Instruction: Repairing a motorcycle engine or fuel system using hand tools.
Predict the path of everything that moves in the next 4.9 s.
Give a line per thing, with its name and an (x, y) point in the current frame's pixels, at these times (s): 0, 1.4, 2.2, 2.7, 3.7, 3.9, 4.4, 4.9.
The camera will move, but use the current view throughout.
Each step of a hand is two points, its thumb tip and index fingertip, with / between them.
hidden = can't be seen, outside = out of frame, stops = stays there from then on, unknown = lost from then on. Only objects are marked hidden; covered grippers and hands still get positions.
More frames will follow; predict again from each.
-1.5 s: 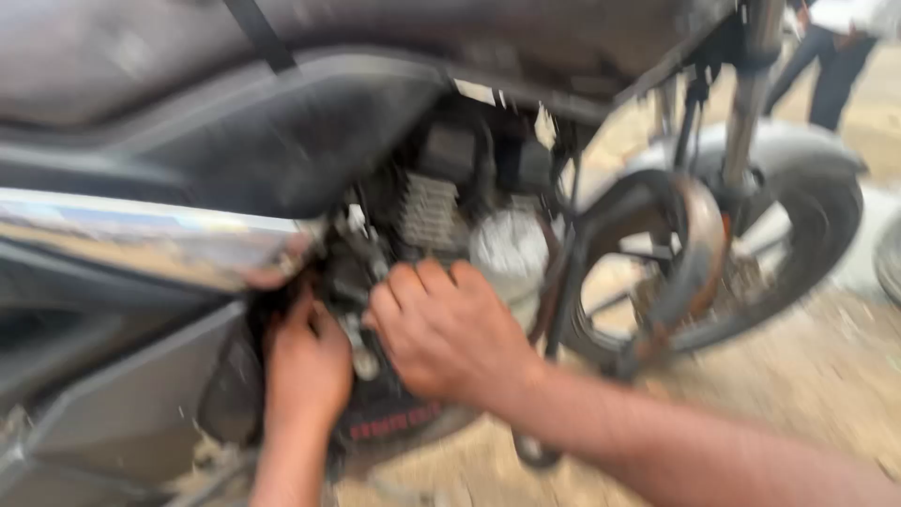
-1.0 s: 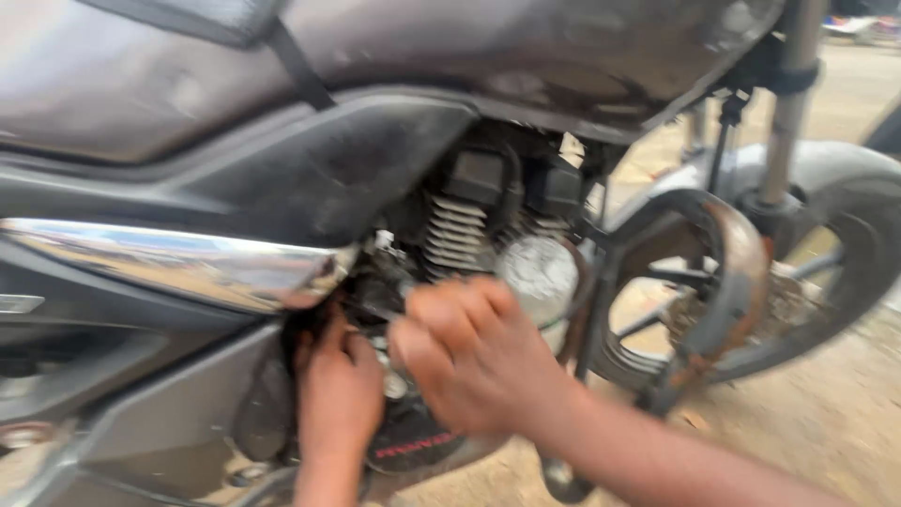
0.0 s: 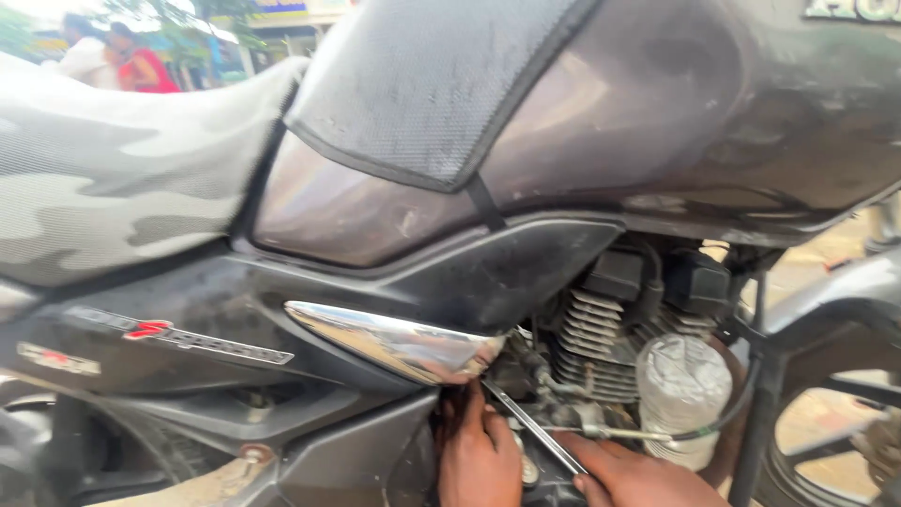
silver ring spanner: (542, 435) (475, 436) (543, 432) (590, 431) (510, 430) (589, 402) (554, 429) (501, 434)
left hand: (491, 411)/(474, 375) (475, 430)/(506, 411) (522, 419)/(488, 388) (502, 408)/(477, 381) (520, 429)/(490, 369) (494, 405)/(476, 373) (487, 410)/(470, 371) (512, 418)/(487, 363)
right hand: (583, 479)/(557, 429) (474, 446)/(458, 455) (580, 470)/(539, 456) (631, 440)/(597, 436) (520, 454)/(498, 453) (638, 409)/(621, 423) (584, 452)/(557, 449) (512, 448)/(489, 455)

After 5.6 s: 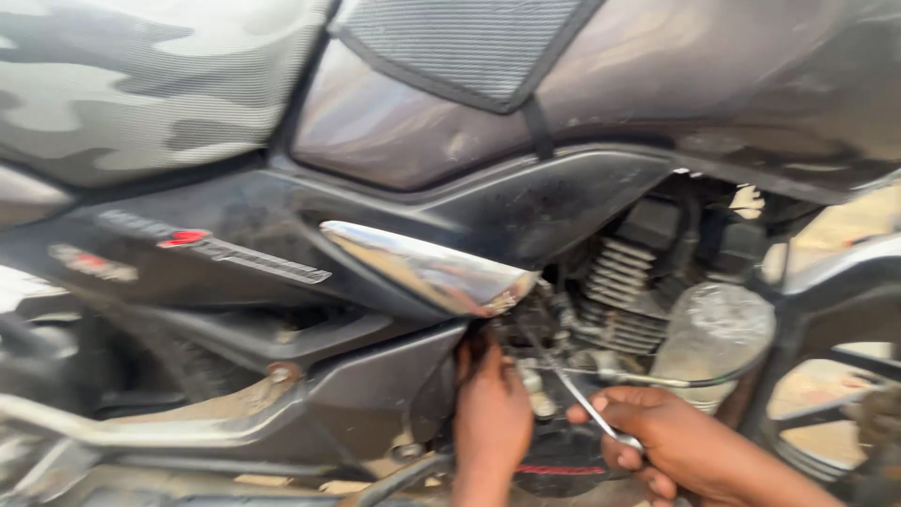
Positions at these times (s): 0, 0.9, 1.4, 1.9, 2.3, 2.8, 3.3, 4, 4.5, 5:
silver ring spanner: (577, 393) (565, 404) (559, 410) (534, 416) (532, 405) (642, 464) hidden hidden hidden hidden
left hand: (507, 362)/(490, 324) (473, 346)/(451, 309) (503, 373)/(486, 335) (517, 378)/(501, 344) (528, 387)/(513, 355) (527, 367)/(507, 331) (521, 370)/(495, 334) (520, 358)/(509, 330) (512, 366)/(497, 338) (509, 385)/(482, 331)
right hand: (597, 405)/(580, 421) (491, 458)/(459, 443) (601, 451)/(577, 459) (544, 458)/(531, 478) (542, 443)/(509, 457) (779, 492)/outside (615, 491)/(602, 472) (522, 350)/(517, 318) (516, 351)/(515, 316) (498, 335)/(512, 330)

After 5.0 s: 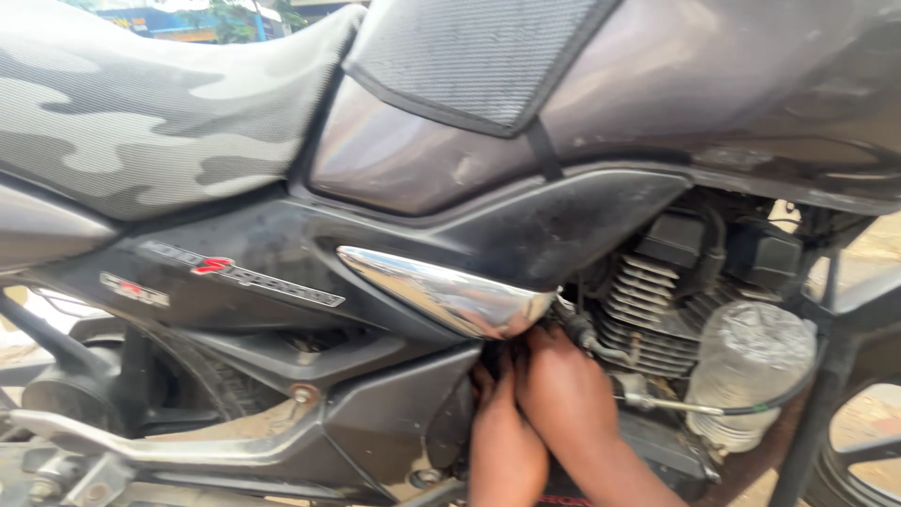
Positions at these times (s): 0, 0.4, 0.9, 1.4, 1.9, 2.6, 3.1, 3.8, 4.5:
left hand: (530, 397)/(504, 344) (535, 396)/(499, 353) (530, 390)/(503, 349) (537, 393)/(508, 350) (542, 391)/(515, 352) (511, 393)/(484, 358) (514, 395)/(487, 359) (517, 394)/(496, 356) (518, 393)/(502, 354)
right hand: (518, 348)/(532, 343) (508, 356)/(530, 357) (509, 349)/(524, 343) (514, 348)/(530, 336) (523, 355)/(539, 339) (489, 359)/(514, 338) (505, 362)/(517, 344) (507, 351)/(517, 348) (510, 356)/(522, 354)

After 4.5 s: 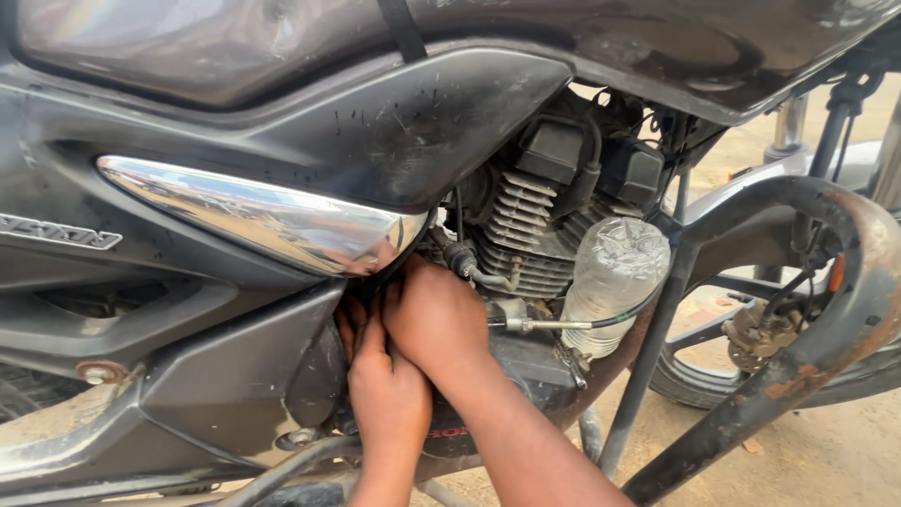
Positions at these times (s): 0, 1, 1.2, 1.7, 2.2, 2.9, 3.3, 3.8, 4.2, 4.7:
left hand: (405, 321)/(385, 284) (402, 330)/(376, 291) (396, 332)/(368, 293) (392, 331)/(360, 289) (367, 329)/(338, 287) (356, 333)/(324, 293) (399, 330)/(363, 304) (388, 332)/(359, 308) (392, 331)/(362, 305) (404, 328)/(369, 301)
right hand: (394, 284)/(407, 281) (387, 289)/(405, 283) (382, 288)/(402, 283) (383, 291)/(394, 283) (355, 283)/(381, 279) (342, 281)/(377, 278) (386, 292)/(410, 287) (388, 296)/(399, 289) stops

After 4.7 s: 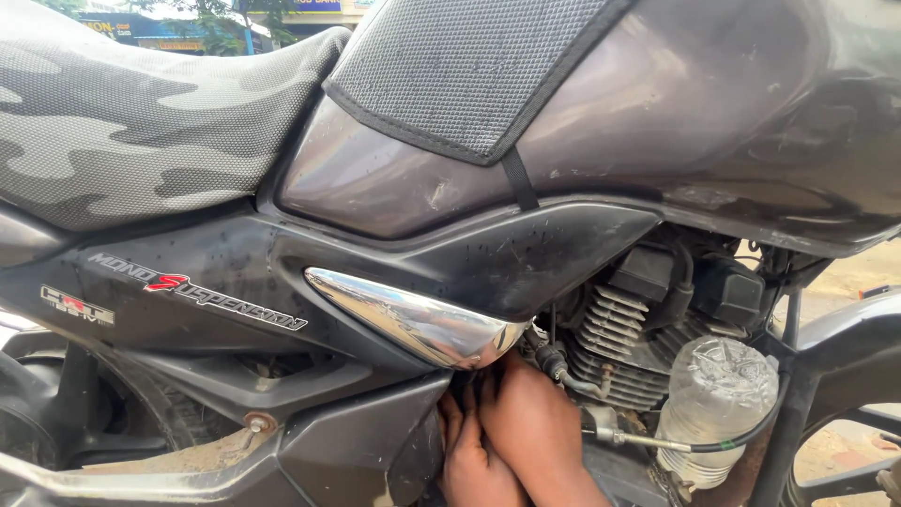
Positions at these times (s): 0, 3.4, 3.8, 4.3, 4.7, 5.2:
silver ring spanner: hidden (633, 459) (592, 424) (592, 429) (613, 442) (622, 425)
left hand: (501, 409)/(472, 379) (537, 403)/(541, 383) (532, 400)/(541, 384) (543, 400)/(555, 382) (553, 403)/(563, 388) (553, 391)/(555, 380)
right hand: (486, 377)/(497, 371) outside/(643, 492) (634, 485)/(614, 435) (614, 483)/(604, 446) (630, 483)/(628, 459) (649, 484)/(643, 443)

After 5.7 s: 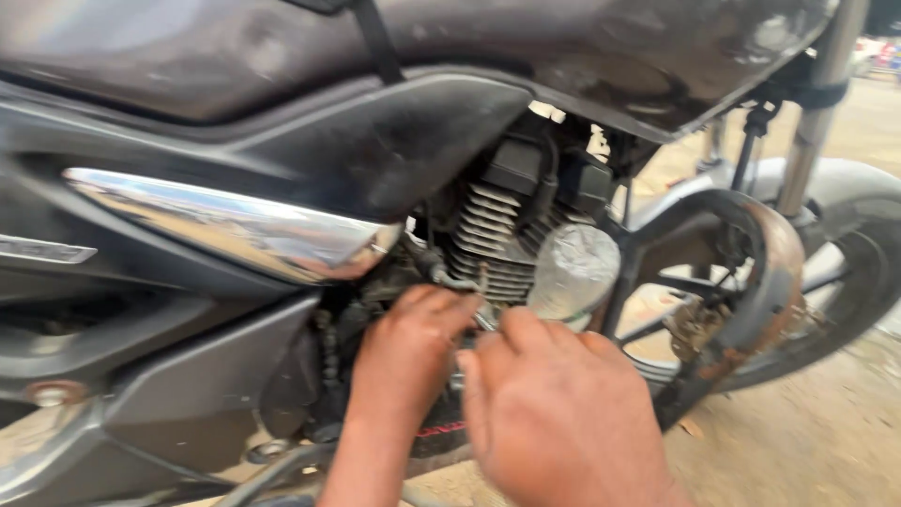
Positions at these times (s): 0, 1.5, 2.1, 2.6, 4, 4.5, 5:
silver ring spanner: (489, 325) hidden (508, 340) (472, 337) hidden hidden hidden
left hand: (457, 331)/(478, 296) (472, 327)/(474, 313) (465, 333)/(478, 312) (446, 333)/(441, 322) (443, 340)/(453, 306) stops
right hand: (465, 357)/(493, 359) (432, 364)/(437, 315) (518, 385)/(524, 328) (507, 392)/(489, 340) (507, 376)/(479, 318) (516, 379)/(478, 312) (508, 394)/(481, 318)

